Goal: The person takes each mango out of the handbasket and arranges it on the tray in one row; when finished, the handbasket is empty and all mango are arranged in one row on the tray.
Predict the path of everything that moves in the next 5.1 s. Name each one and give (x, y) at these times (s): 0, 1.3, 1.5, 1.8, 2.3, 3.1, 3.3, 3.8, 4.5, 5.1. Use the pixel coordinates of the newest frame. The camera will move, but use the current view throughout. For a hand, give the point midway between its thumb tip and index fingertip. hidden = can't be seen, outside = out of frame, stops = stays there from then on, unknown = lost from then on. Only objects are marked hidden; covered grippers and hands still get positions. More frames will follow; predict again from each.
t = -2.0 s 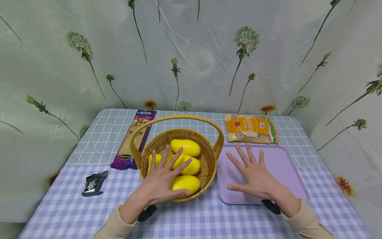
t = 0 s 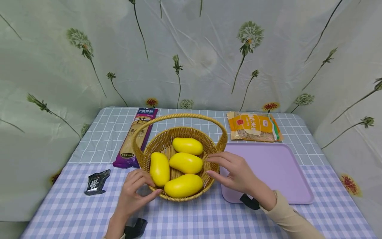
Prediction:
yellow mango: (186, 163) (185, 163) (185, 163) (186, 162) (186, 163) (186, 163) (186, 162) (185, 159) (193, 158) (213, 162)
right hand: (205, 168) (180, 161) (180, 161) (180, 160) (181, 161) (181, 161) (182, 159) (182, 156) (190, 157) (214, 162)

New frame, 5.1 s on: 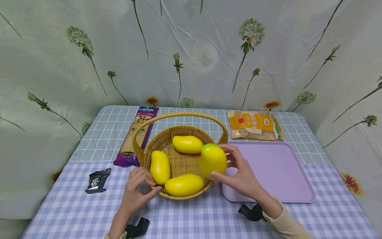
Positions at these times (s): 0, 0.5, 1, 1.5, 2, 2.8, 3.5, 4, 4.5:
yellow mango: (213, 161) (238, 163) (243, 161) (238, 164) stops
right hand: (215, 161) (241, 161) (245, 156) (238, 158) (236, 159) (237, 158) (240, 156) (226, 163) (193, 171)

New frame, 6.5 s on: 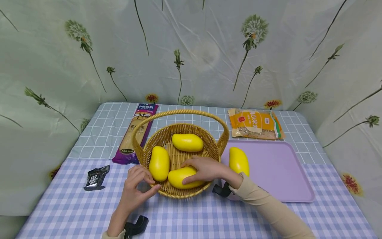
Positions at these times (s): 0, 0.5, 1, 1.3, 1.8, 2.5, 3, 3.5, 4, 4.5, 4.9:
yellow mango: (186, 177) (189, 173) (189, 170) (188, 167) (193, 161) (208, 161) (229, 162) (256, 157) (264, 155) (262, 158) (261, 160)
right hand: (180, 176) (182, 172) (181, 169) (182, 164) (189, 159) (207, 162) (230, 160) (258, 151) (265, 148) (263, 149) (261, 151)

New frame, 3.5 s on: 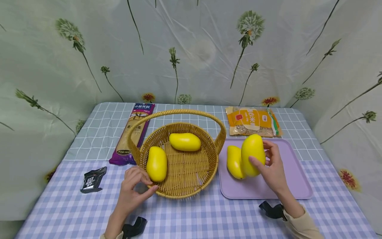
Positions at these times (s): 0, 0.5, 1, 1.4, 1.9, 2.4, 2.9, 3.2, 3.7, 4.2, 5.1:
yellow mango: (253, 155) (261, 154) (260, 156) (258, 159) (257, 161) stops
right hand: (255, 149) (263, 146) (261, 147) (259, 150) (257, 152) (256, 154) (256, 154) (259, 155) (260, 152) (238, 152) (178, 151)

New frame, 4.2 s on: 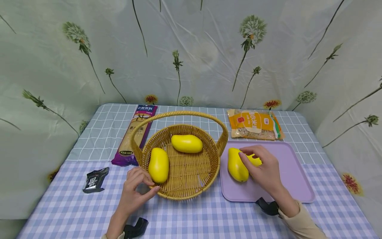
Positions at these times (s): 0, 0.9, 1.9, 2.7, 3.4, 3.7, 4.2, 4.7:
yellow mango: (187, 143) (187, 143) (186, 143) (186, 148) (186, 155) (187, 156) (184, 155) (183, 158)
right hand: (240, 154) (181, 152) (175, 144) (179, 147) (178, 154) (178, 154) (175, 153) (177, 157)

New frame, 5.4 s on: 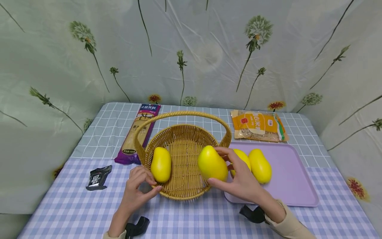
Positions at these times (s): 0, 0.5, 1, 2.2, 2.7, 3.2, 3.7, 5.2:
yellow mango: (213, 165) (248, 164) (277, 157) (281, 162) (280, 163) stops
right hand: (210, 166) (248, 161) (280, 152) (281, 155) (280, 157) (279, 158) (280, 159) (202, 158)

